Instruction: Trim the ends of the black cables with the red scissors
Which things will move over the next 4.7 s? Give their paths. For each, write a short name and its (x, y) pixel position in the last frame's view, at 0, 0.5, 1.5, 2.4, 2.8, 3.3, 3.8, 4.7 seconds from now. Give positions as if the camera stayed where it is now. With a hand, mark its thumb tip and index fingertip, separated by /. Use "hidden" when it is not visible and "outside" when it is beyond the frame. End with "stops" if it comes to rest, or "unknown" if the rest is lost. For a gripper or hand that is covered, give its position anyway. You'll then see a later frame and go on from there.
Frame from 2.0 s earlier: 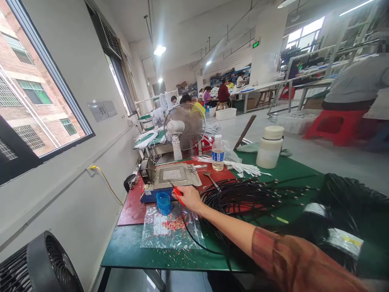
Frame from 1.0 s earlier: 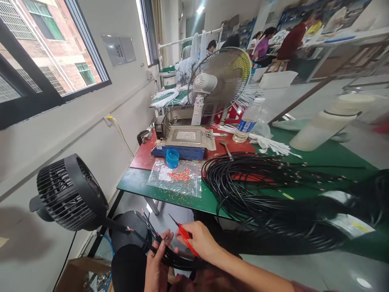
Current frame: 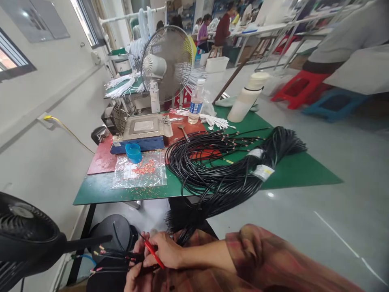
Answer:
red scissors: (151, 249) (154, 247) (164, 240) (157, 238) (154, 224) (153, 228) stops
bunch of black cables: (139, 259) (137, 256) (127, 258) (130, 252) stops
left hand: (138, 261)/(135, 241) (140, 253)/(141, 236) (128, 238)/(129, 235) (140, 234)/(140, 236) (142, 237)/(142, 232) (145, 237)/(147, 239) stops
right hand: (144, 268)/(147, 261) (150, 257)/(155, 257) (159, 256)/(165, 245) (149, 246)/(167, 243) (142, 228)/(152, 238) (142, 236)/(151, 241) (143, 232)/(153, 240) (143, 233)/(149, 246)

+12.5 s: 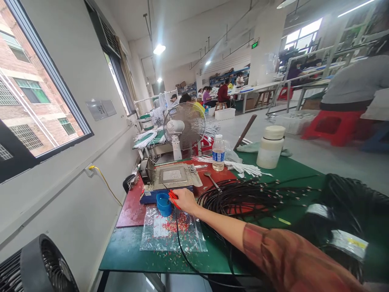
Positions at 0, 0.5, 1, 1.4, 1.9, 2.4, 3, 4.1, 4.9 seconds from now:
red scissors: (173, 197) (179, 223) (189, 265) outside outside outside outside outside outside

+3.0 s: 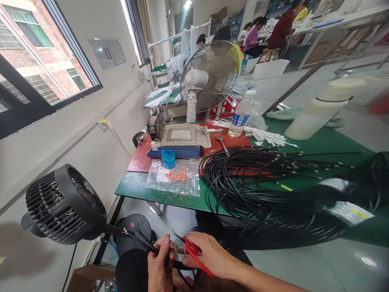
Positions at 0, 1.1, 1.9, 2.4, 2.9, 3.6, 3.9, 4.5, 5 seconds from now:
red scissors: (191, 249) (193, 249) (185, 239) (185, 237) (189, 238) stops
left hand: (169, 238)/(168, 243) (174, 237)/(176, 246) (174, 240)/(174, 239) (175, 242)/(177, 245) stops
right hand: (182, 258)/(193, 256) (183, 252)/(203, 260) (174, 240)/(181, 253) (174, 237)/(182, 250) (177, 232)/(182, 252) (177, 232)/(181, 252) (175, 231)/(184, 252) (176, 233)/(185, 255) (175, 236)/(184, 258)

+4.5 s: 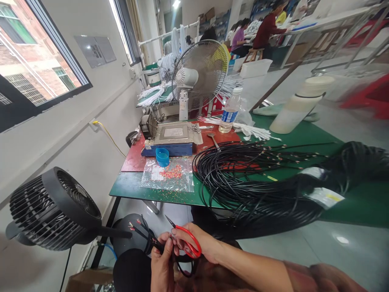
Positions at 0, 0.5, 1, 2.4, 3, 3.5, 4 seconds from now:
right hand: (171, 230)/(181, 250) (170, 233)/(180, 254) (171, 234)/(180, 254) (173, 233)/(181, 248) (173, 238)/(186, 249) (173, 240)/(187, 250) (174, 227)/(180, 247)

